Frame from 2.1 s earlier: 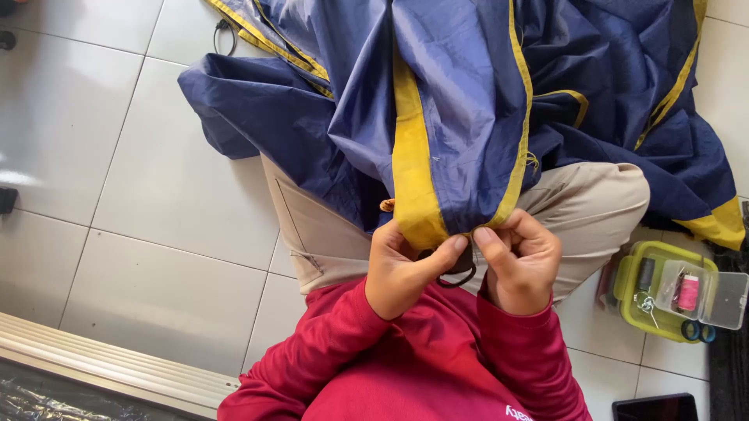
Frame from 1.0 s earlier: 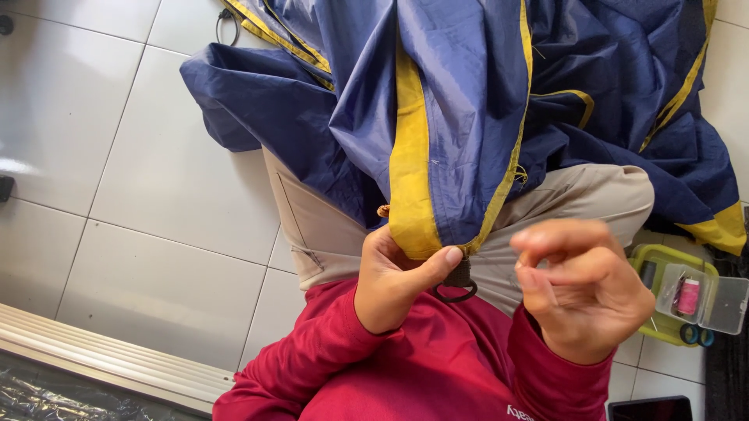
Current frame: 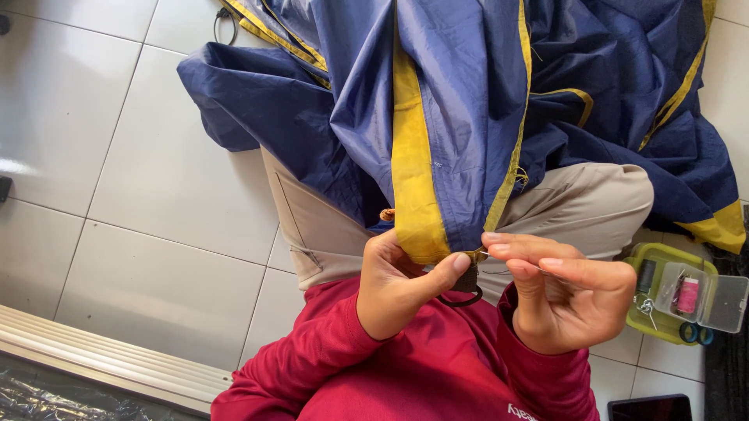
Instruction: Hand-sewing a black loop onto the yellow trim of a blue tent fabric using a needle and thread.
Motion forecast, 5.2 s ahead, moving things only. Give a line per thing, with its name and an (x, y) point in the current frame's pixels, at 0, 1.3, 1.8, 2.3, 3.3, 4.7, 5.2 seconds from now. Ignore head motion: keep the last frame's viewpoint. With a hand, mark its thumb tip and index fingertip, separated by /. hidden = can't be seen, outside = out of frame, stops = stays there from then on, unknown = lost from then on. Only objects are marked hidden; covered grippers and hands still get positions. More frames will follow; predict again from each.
sewing needle with thread: (491, 255) (479, 255) (489, 246) (484, 251) (480, 251) stops
left hand: (457, 266)/(456, 245) (466, 267)/(462, 245) (461, 268)/(460, 247) (473, 266)/(464, 242) (471, 264)/(460, 239) (472, 260)/(466, 226) (470, 257)/(461, 226)
right hand: (516, 267)/(565, 264) (485, 249)/(511, 263) (508, 255)/(538, 245) (507, 241)/(515, 239) (482, 231)/(486, 240) (466, 240)/(475, 249) (469, 241)/(475, 245)

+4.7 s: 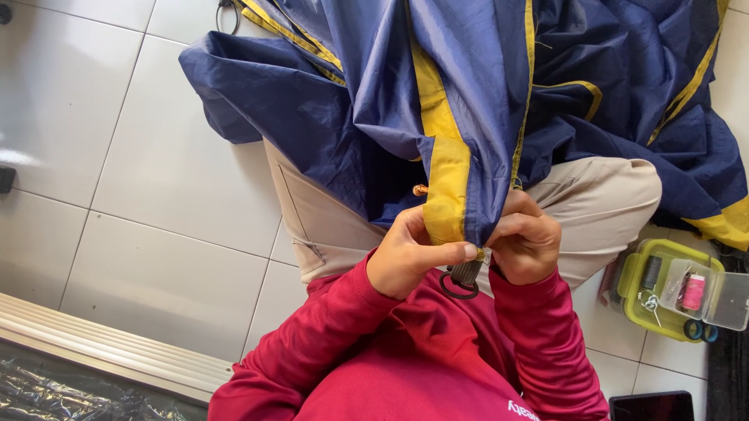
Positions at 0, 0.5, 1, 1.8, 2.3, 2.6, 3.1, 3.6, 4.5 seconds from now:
black loop with ring: (462, 278) (457, 279) (462, 280) (456, 282) (455, 281) (465, 270) (472, 275) (468, 244) (464, 254)
sewing needle with thread: (486, 249) (482, 248) (484, 250) (483, 248) (492, 243) (489, 240) (497, 235) (487, 309) hidden
left hand: (479, 259)/(473, 225) (477, 255)/(468, 224) (481, 259)/(471, 225) (475, 258)/(466, 226) (470, 259)/(462, 230) (480, 256)/(470, 232) (474, 256)/(474, 243) (459, 227)/(455, 203) (463, 231)/(453, 211)
right hand: (473, 238)/(481, 247) (476, 240)/(482, 244) (484, 238)/(483, 244) (476, 245)/(486, 245) (498, 227)/(498, 242) (493, 223)/(484, 240) (476, 249)/(474, 262) (518, 321)/(545, 315) unknown

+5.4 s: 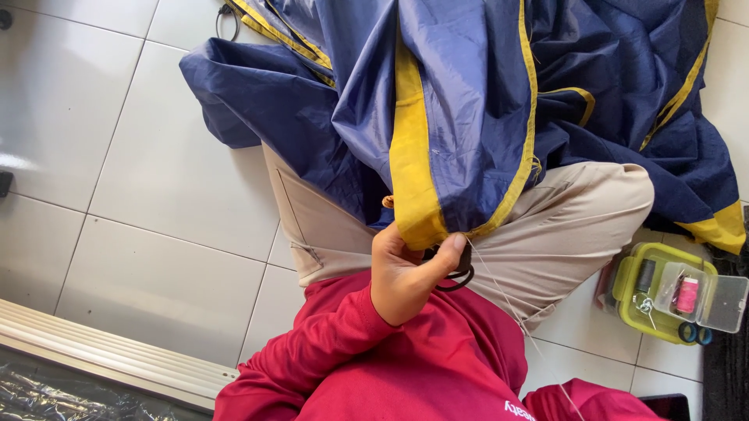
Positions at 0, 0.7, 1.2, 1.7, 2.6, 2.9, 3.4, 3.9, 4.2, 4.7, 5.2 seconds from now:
blue tent fabric with yellow trim: (453, 113) (447, 121) (448, 124) (448, 125) (446, 130) (448, 130) (449, 128) (449, 131) (454, 132) (451, 130) (449, 128)
black loop with ring: (460, 268) (459, 276) (472, 274) (462, 285) (471, 281) (474, 281) (464, 298) (455, 313) (467, 313) (461, 309) (454, 311)
sewing needle with thread: hidden (476, 257) (465, 299) (479, 263) (479, 283) (479, 295) hidden hidden hidden (537, 250) (543, 286)
left hand: (466, 245)/(457, 226) (463, 260)/(460, 246) (467, 264)/(462, 255) (456, 264)/(460, 247) (463, 278)/(458, 260) (465, 279)/(462, 261) (460, 281)/(461, 262) (454, 283)/(455, 249) (462, 290)/(464, 255) (456, 283)/(457, 247) (454, 283)/(450, 251)

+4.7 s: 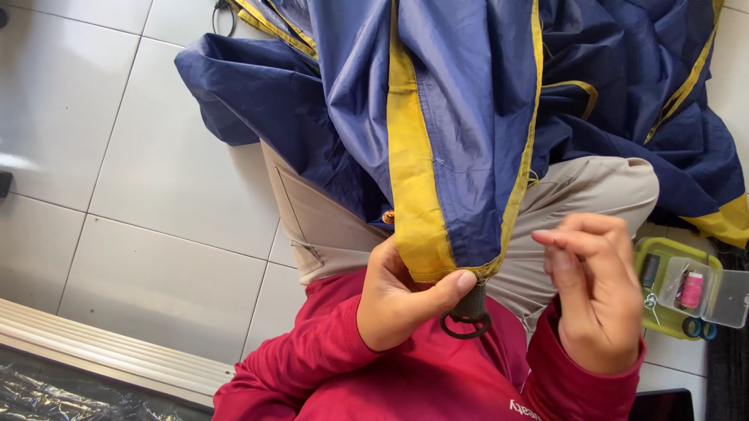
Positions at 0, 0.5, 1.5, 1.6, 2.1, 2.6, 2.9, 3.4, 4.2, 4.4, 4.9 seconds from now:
sewing needle with thread: (545, 248) (553, 287) (490, 279) (489, 279) (490, 274) (482, 273) (496, 283) (497, 277) hidden hidden hidden
left hand: (461, 285)/(462, 247) (459, 285)/(454, 251) (463, 296)/(455, 266) (463, 295)/(455, 266) (470, 288)/(460, 266) (474, 284)/(462, 268) (474, 284)/(463, 266) (473, 286)/(464, 264) (470, 275)/(469, 250) (481, 275)/(470, 252) (482, 268)/(471, 248)
right hand: (555, 252)/(541, 239) (539, 297)/(558, 296) (526, 301)/(568, 294) (523, 303)/(563, 293) (500, 284)/(541, 297) (486, 266)/(500, 281) (506, 302)/(537, 304) (506, 287)/(528, 279) (480, 255)/(478, 237) (480, 258)/(484, 244) (487, 249)/(483, 241)

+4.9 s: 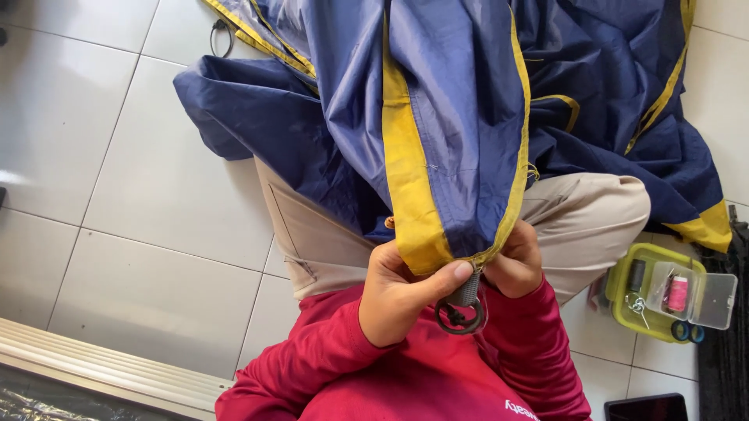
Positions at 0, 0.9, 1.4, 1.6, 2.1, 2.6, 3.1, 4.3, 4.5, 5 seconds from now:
blue tent fabric with yellow trim: (447, 129) (453, 121) (473, 76) (488, 64) (496, 65) (501, 53) (490, 52) (504, 48) stops
black loop with ring: (461, 308) (478, 298) (511, 253) (528, 242) (537, 245) (514, 239) (492, 234) (537, 236) (535, 233) (533, 229)
sewing needle with thread: hidden (603, 173) (634, 146) (627, 126) (604, 111) (571, 190) (544, 235) hidden hidden hidden
left hand: (471, 272)/(461, 253) (475, 274)/(476, 241) (510, 229)/(512, 199) (528, 219)/(529, 187) (532, 219)/(532, 188) (511, 223)/(511, 195) (483, 225)/(487, 201) (524, 207)/(528, 177) (521, 206)/(524, 175) (524, 203)/(532, 173)
right hand: (478, 256)/(474, 249) (618, 176)/(613, 174) (648, 139)/(658, 137) (647, 110)/(659, 108) (640, 83)/(659, 89) (614, 171)/(612, 167) (584, 252)/(570, 226) (526, 216)/(541, 214) (523, 215)/(540, 215) (522, 214)/(542, 221)

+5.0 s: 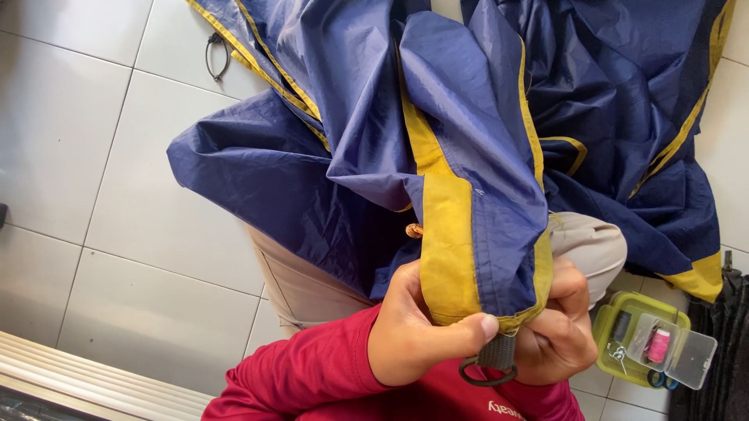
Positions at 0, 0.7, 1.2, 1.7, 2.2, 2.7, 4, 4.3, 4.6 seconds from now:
blue tent fabric with yellow trim: (470, 152) (472, 150) (474, 151) (477, 152) (475, 150) (476, 151) (465, 147) (452, 151) (451, 155)
black loop with ring: (491, 360) (498, 363) (498, 361) (502, 366) (499, 365) (496, 365) (484, 340) (486, 308) (488, 312)
sewing needle with thread: hidden hidden hidden hidden hidden hidden (507, 308) (501, 293) (538, 347)
left hand: (485, 329)/(497, 291) (483, 329)/(496, 285) (487, 328)/(500, 288) (487, 328)/(503, 292) (490, 330)/(505, 289) (489, 331)/(505, 289) (474, 304)/(481, 275) (476, 294)/(482, 265) (475, 290)/(476, 260)
right hand: (492, 307)/(510, 320) (487, 313)/(504, 319) (489, 311)/(503, 314) (483, 312)/(505, 320) (476, 311)/(497, 320) (484, 311)/(506, 323) (501, 306)/(523, 306) (488, 300)/(513, 281) (518, 316)/(534, 319)

